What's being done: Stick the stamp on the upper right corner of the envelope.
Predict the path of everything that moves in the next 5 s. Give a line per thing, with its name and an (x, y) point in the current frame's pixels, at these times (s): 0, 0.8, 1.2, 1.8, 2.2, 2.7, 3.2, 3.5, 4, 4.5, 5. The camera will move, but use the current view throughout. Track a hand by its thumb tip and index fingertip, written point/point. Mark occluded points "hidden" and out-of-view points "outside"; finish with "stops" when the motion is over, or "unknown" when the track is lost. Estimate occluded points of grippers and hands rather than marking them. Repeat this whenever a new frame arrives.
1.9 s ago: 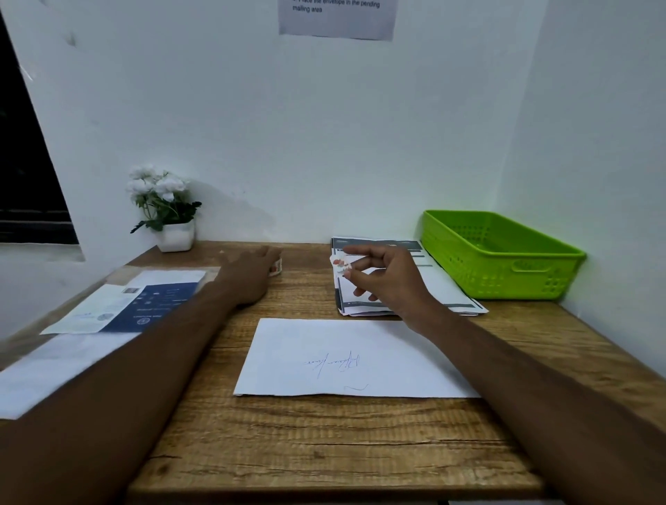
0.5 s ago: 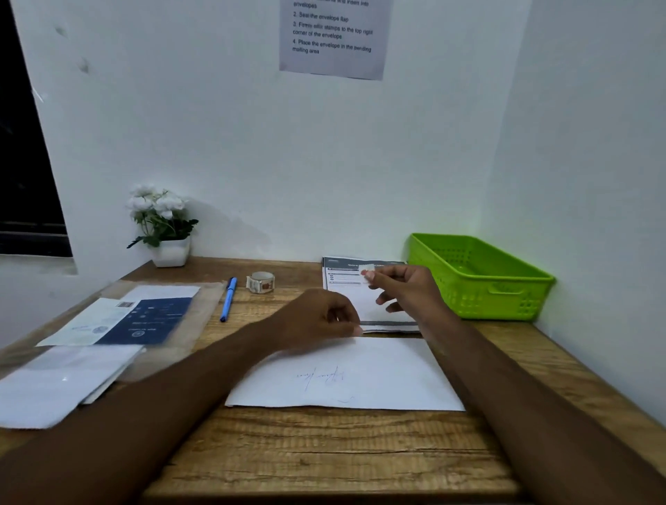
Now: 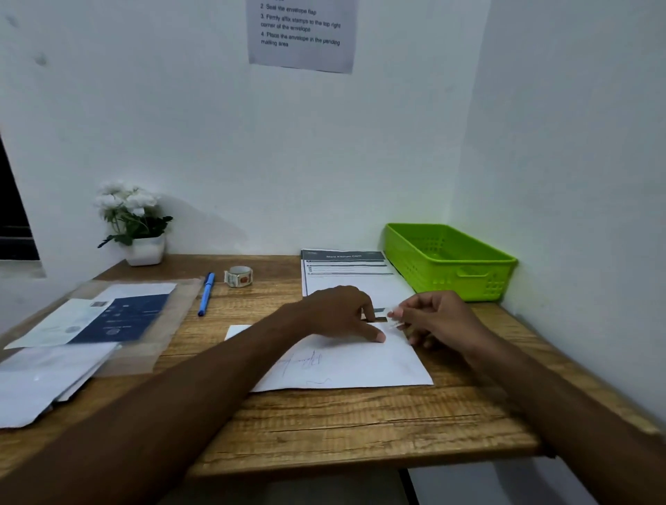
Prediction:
small white and red stamp: (394, 318) (391, 322) (392, 317) (391, 314) (393, 317) (395, 313) (395, 313) (395, 313) (398, 308) (405, 310) (414, 300)
white envelope with handwriting: (325, 355) (322, 354) (322, 354) (323, 352) (322, 350) (323, 346) (320, 345) (319, 344) (325, 338) (328, 332) (332, 311)
left hand: (385, 335)/(371, 321) (377, 314)/(381, 302) (377, 304)/(383, 298) (385, 303)/(386, 298) (387, 304)/(390, 298) (387, 301)/(392, 297) (386, 301)/(392, 279) (385, 300)/(392, 271) (369, 281)/(384, 259) (388, 332)/(383, 326) (398, 376)/(372, 388)
right hand: (392, 311)/(395, 316) (391, 314)/(395, 318) (392, 310)/(397, 317) (390, 306)/(395, 311) (389, 311)/(399, 314) (392, 309)/(404, 304) (386, 323)/(397, 320) (392, 327)/(391, 316) (407, 301)/(400, 308) (398, 312)/(398, 306) (407, 306)/(406, 294)

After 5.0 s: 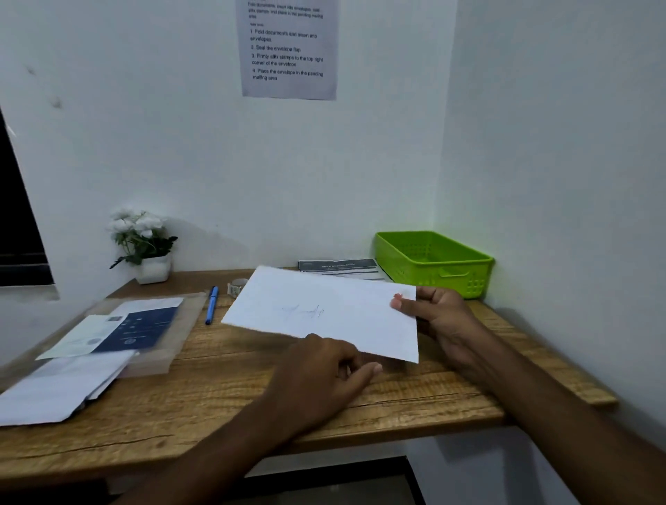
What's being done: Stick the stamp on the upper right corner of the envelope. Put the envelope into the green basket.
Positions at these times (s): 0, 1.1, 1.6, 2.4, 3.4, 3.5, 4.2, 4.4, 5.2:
white envelope with handwriting: (325, 312) (447, 252) (453, 260) (440, 259) stops
printed sheet with dark header: (343, 273) (343, 273) (343, 273) (343, 273) (338, 286) (338, 286) (332, 311) (319, 339) (309, 360)
left hand: (382, 362)/(362, 376) (449, 267)/(420, 256) (438, 261)/(424, 262) (409, 269)/(407, 255) (328, 315)/(322, 309) (324, 309)/(322, 308) (283, 329)/(295, 321) (254, 384)/(276, 368) (267, 367)/(272, 363)
right hand: (391, 304)/(391, 294) (480, 257)/(495, 252) (486, 248)/(487, 255) (469, 254)/(466, 269) (356, 312)/(361, 309) (353, 315)/(363, 309) (397, 335)/(394, 330) (401, 374)/(393, 366) (372, 353)/(373, 357)

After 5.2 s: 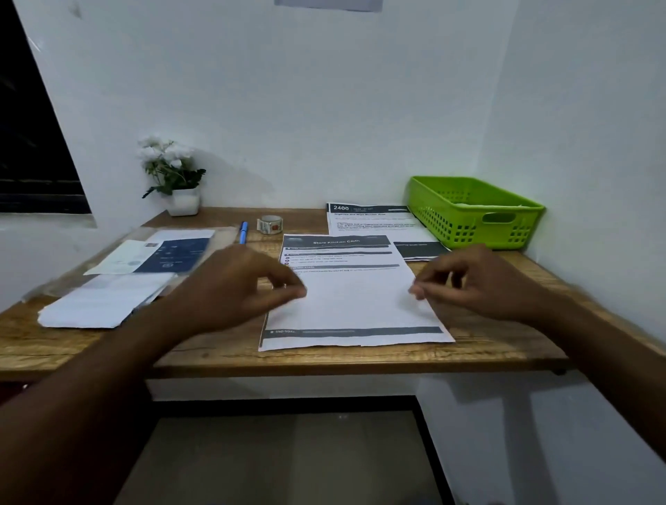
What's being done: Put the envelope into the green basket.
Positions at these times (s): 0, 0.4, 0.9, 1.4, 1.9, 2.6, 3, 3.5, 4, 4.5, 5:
printed sheet with dark header: (349, 289) (350, 294) (352, 299) (348, 294) (348, 303) (349, 301) (349, 300) (341, 284) (345, 284) (349, 293) (349, 295)
left hand: (308, 292)/(309, 291) (318, 243)/(304, 234) (320, 252)/(306, 228) (308, 244)/(302, 207) (307, 250)/(297, 251) (308, 267)/(313, 243) (310, 269)/(316, 232) (307, 251)/(301, 231) (305, 259)/(301, 248) (297, 284)/(315, 260) (304, 286)/(318, 254)
right hand: (413, 288)/(412, 294) (370, 241)/(373, 234) (363, 247)/(368, 232) (374, 248)/(375, 208) (379, 264)/(379, 252) (378, 269)/(366, 244) (377, 263)/(366, 233) (379, 250)/(373, 225) (391, 256)/(389, 248) (386, 278)/(382, 265) (382, 282)/(362, 258)

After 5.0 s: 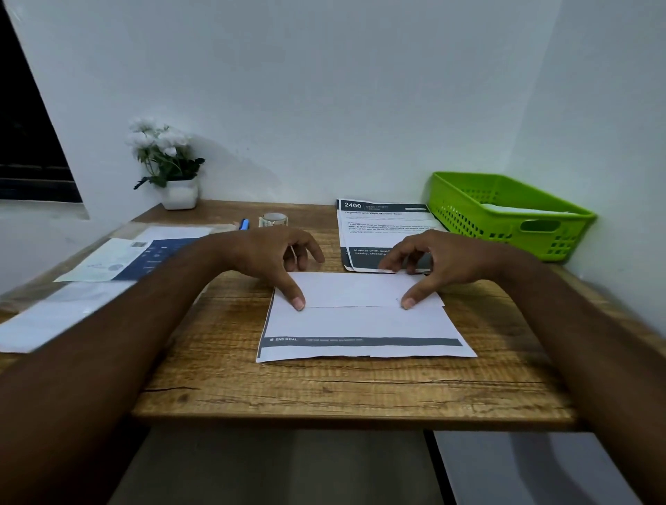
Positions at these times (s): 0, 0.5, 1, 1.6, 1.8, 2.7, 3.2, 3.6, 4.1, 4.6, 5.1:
printed sheet with dark header: (362, 314) (360, 293) (358, 277) (364, 303) (364, 306) (369, 310) (375, 315) (376, 318) (367, 315) (374, 314) (374, 314)
white envelope with yellow flap strip: (57, 312) (57, 312) (57, 312) (57, 312) (57, 312) (57, 312) (57, 312) (57, 312) (57, 312) (57, 312) (39, 316)
left hand: (309, 302)/(326, 263) (312, 293)/(320, 254) (312, 266)/(320, 242) (321, 305)/(338, 283) (321, 323)/(345, 292) (337, 304)/(339, 292) (327, 313)/(326, 301) (306, 323)/(318, 304) (259, 331)/(274, 308) (153, 280)/(162, 267) (29, 275)/(33, 277)
right hand: (403, 302)/(378, 270) (398, 292)/(390, 259) (398, 273)/(397, 263) (413, 310)/(383, 291) (402, 304)/(376, 290) (384, 321)/(364, 299) (446, 328)/(414, 302) (462, 334)/(424, 301) (360, 320)/(351, 289) (182, 304)/(177, 299) (41, 345)/(58, 311)

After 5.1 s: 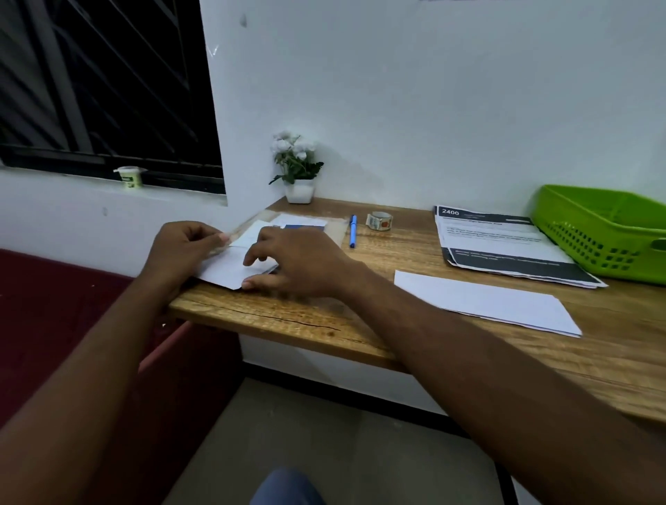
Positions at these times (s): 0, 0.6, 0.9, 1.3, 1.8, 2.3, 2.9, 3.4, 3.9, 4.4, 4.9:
printed sheet with dark header: (483, 302) (483, 302) (483, 302) (483, 302) (483, 302) (483, 302) (483, 302) (483, 297) (495, 297) (525, 238) (527, 259)
white envelope with yellow flap strip: (237, 262) (232, 245) (262, 240) (317, 213) (396, 221) (424, 229) (418, 230) (377, 215) (368, 211) (368, 213) (376, 212)
left hand: (228, 235)/(228, 238) (183, 197)/(213, 225) (210, 209)/(237, 237) (283, 204)/(290, 202) (433, 176)/(436, 180) (457, 269)/(469, 185) (446, 263)/(459, 199) (397, 238)/(407, 183) (392, 235)/(394, 184) (388, 241)/(397, 185) (399, 250)/(418, 186)
right hand: (241, 281)/(246, 262) (255, 240)/(254, 248) (292, 227)/(288, 234) (383, 203)/(383, 199) (489, 222)/(482, 212) (495, 221)/(495, 217) (482, 240)/(490, 233) (502, 319)/(470, 282) (492, 312)/(472, 279) (524, 222)/(521, 210) (517, 237)/(507, 228)

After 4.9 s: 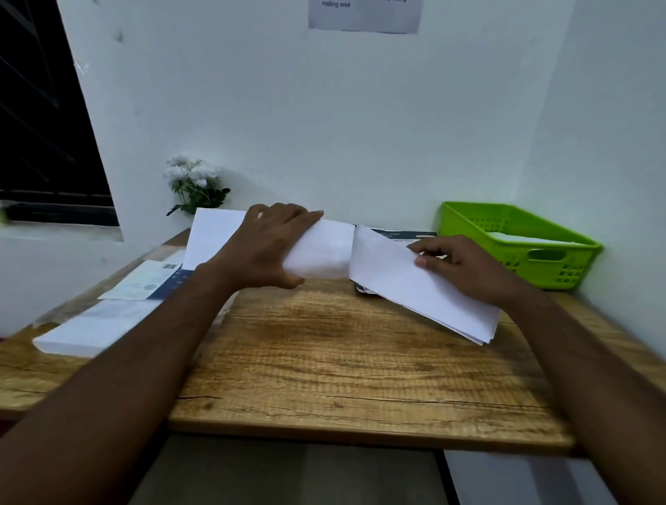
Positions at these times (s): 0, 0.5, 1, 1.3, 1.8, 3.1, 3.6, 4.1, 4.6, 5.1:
printed sheet with dark header: (421, 283) (428, 285) (420, 293) (407, 275) (384, 253) hidden hidden hidden hidden hidden
white envelope with yellow flap strip: (271, 246) (279, 252) (298, 265) (290, 262) (275, 253) (303, 263) (300, 266) (298, 267) (306, 267) (308, 263)
left hand: (303, 283)/(315, 213) (311, 289)/(326, 219) (333, 307)/(350, 237) (326, 299)/(341, 231) (315, 287)/(321, 217) (350, 291)/(347, 211) (351, 297)/(365, 233) (349, 298)/(365, 236) (355, 300)/(366, 240) (401, 246)/(383, 223)
right hand: (415, 259)/(405, 251) (417, 262)/(408, 264) (390, 266)/(402, 252) (414, 239)/(421, 229) (433, 252)/(425, 245) (412, 236)/(404, 241) (395, 249)/(393, 248) (389, 256)/(378, 260) (386, 262)/(384, 259) (390, 253)/(389, 253)

